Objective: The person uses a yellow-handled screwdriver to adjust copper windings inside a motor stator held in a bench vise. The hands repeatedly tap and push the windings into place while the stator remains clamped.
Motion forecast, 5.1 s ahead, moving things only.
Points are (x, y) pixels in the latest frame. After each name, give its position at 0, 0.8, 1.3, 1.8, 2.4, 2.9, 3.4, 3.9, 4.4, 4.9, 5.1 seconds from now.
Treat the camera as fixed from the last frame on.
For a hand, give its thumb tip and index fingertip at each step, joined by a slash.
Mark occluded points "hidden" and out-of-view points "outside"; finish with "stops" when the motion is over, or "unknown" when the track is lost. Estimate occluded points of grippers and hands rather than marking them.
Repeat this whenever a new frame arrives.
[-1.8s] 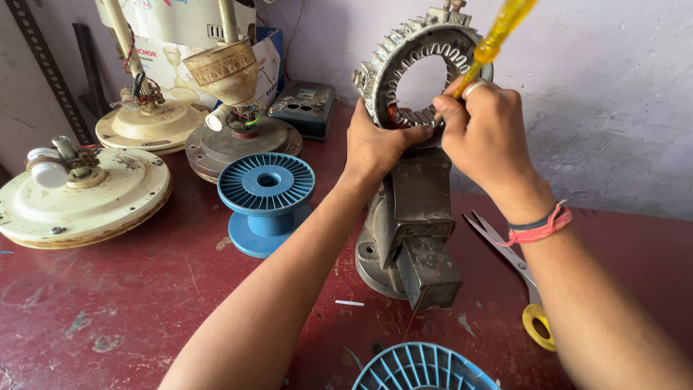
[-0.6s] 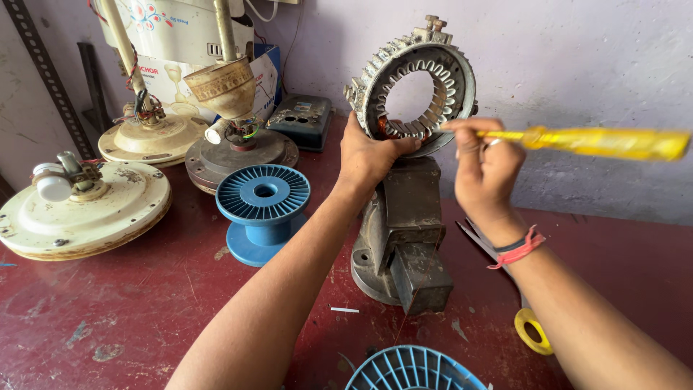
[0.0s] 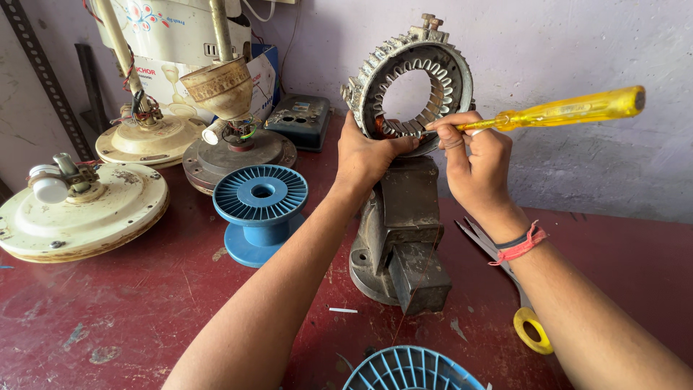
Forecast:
yellow-handled screwdriver: (522, 118) (519, 155) (509, 171) (491, 195) (470, 198) (485, 199) (461, 191) (496, 197) (499, 174) (482, 192) (485, 190)
left hand: (417, 142)/(379, 112) (418, 140)/(384, 108) (417, 141)/(384, 107) (419, 142)/(385, 107) (416, 140)/(385, 109) (417, 142)/(390, 114) (415, 141)/(392, 112) (408, 145)/(389, 115) stops
right hand: (441, 122)/(437, 127) (445, 133)/(440, 137) (443, 140)/(441, 131) (439, 143)/(440, 140) (431, 146)/(433, 144) (435, 147)/(440, 142) (428, 149)/(431, 146) (442, 146)/(448, 144) (431, 141)/(431, 138) (427, 154)/(430, 151) (438, 157)/(432, 147)

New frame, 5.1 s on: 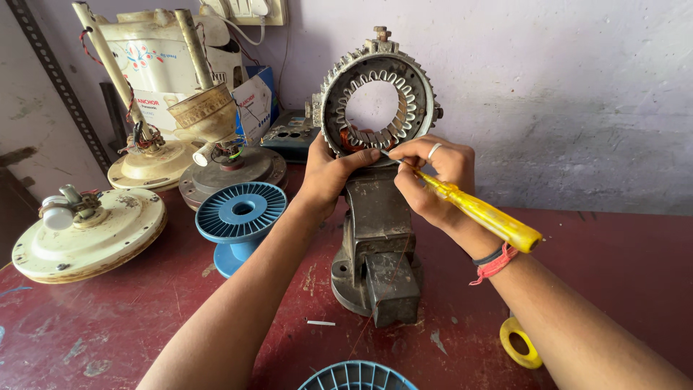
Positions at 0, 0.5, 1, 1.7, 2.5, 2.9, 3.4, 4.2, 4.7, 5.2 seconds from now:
yellow-handled screwdriver: (455, 195) (429, 201) (406, 195) (393, 202) (407, 213) (445, 194) (507, 123) (447, 89) (442, 143) (446, 188)
left hand: (377, 154)/(362, 129) (373, 153)/(359, 124) (369, 156)/(358, 126) (354, 157)/(359, 137) (362, 155)/(363, 132) (368, 155)/(368, 132) (367, 146)/(360, 128) (373, 150)/(359, 125) (370, 150)/(361, 128) (376, 153)/(363, 126)
right hand: (403, 164)/(396, 155) (384, 163)/(382, 154) (374, 159)/(374, 156) (364, 163)/(371, 157) (372, 166)/(377, 166) (392, 153)/(395, 170) (423, 122)/(417, 122) (391, 130)/(397, 130) (383, 146)/(388, 149) (390, 165)/(394, 163)

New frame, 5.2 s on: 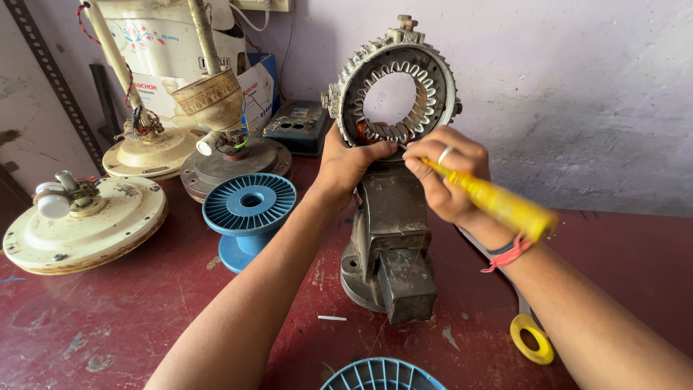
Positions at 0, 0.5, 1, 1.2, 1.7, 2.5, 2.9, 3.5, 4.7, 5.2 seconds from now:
yellow-handled screwdriver: (468, 184) (491, 74) (454, 103) (479, 142) (518, 85) (392, 47) (373, 52) (453, 52) (456, 75) (471, 171)
left hand: (393, 147)/(379, 119) (395, 147)/(376, 116) (393, 145)/(375, 116) (394, 145)/(374, 116) (398, 144)/(372, 116) (397, 141)/(367, 114) (395, 142)/(367, 114) (397, 141)/(364, 114) (378, 145)/(370, 118) (389, 144)/(372, 117)
right hand: (411, 159)/(414, 157) (413, 114)/(425, 117) (399, 126)/(409, 132) (407, 136)/(411, 139) (431, 110)/(433, 117) (388, 109)/(405, 106) (383, 114)/(403, 111) (398, 109)/(407, 112) (402, 116)/(408, 120) (404, 142)/(412, 149)

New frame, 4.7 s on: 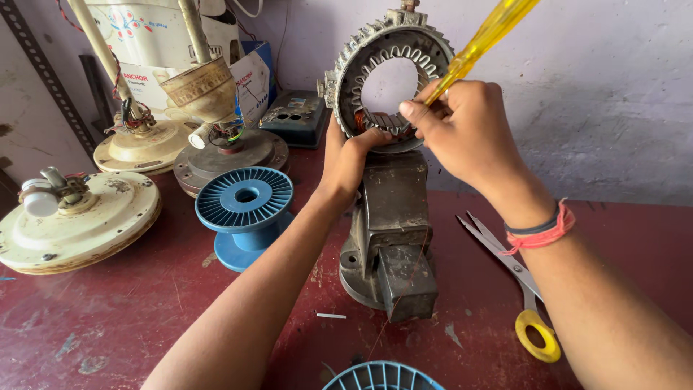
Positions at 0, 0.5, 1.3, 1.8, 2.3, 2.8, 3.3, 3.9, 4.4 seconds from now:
yellow-handled screwdriver: (466, 58) (482, 162) (490, 109) (472, 167) (556, 143) (521, 149) (492, 143) (493, 141) (483, 152)
left hand: (382, 135)/(373, 108) (393, 135)/(375, 106) stops
right hand: (407, 104)/(414, 109) (410, 133)/(418, 139) (413, 119)/(418, 130) (408, 140)/(417, 147) (464, 110)/(462, 116) (468, 102)/(474, 84) (416, 131)/(414, 95) (413, 135)/(413, 111) (412, 137)/(411, 116)

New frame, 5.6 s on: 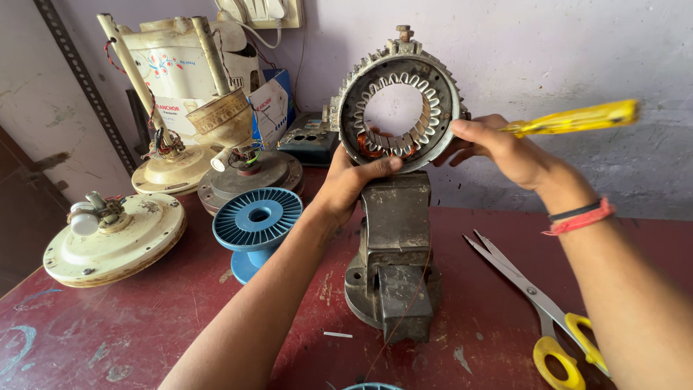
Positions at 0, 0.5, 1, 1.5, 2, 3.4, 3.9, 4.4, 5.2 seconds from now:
yellow-handled screwdriver: (531, 128) (575, 107) (493, 143) (493, 144) (489, 140) (483, 180) (510, 96) (464, 97) (495, 166)
left hand: (397, 163)/(382, 135) (393, 171)/(379, 129) (393, 169)/(383, 138) (392, 170)/(386, 140) (391, 168)/(387, 139) (388, 158)/(385, 140) (395, 158)/(395, 143) stops
right hand: (457, 128)/(436, 151) (477, 125)/(452, 138) (415, 156)/(415, 149) (420, 155)/(419, 147) (418, 154)/(417, 151) (411, 168)/(408, 165) (420, 139)/(417, 133) (408, 141)/(413, 134) (413, 155)/(414, 152)

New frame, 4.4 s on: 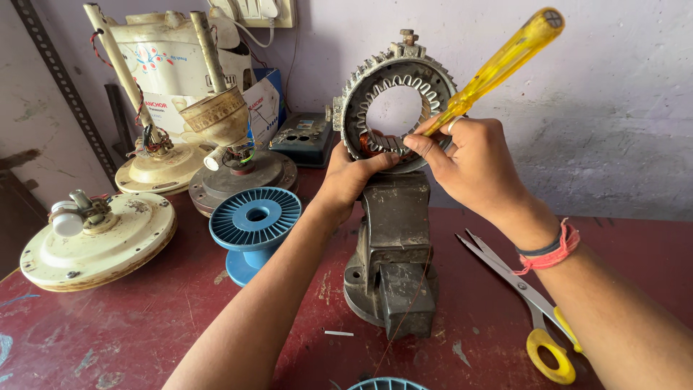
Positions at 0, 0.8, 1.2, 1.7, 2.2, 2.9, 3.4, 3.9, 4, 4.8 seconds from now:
yellow-handled screwdriver: (466, 99) (495, 165) (495, 104) (492, 116) (520, 136) (513, 153) (508, 155) (489, 190) (476, 210) (475, 209)
right hand: (411, 139)/(415, 133) (415, 154)/(415, 151) (416, 133)/(423, 136) (415, 136)/(421, 142) (428, 140)/(428, 141) (425, 145)/(426, 146) (425, 143)/(426, 145) (419, 152)/(422, 152) (417, 155)/(420, 154) (419, 161)/(425, 162)

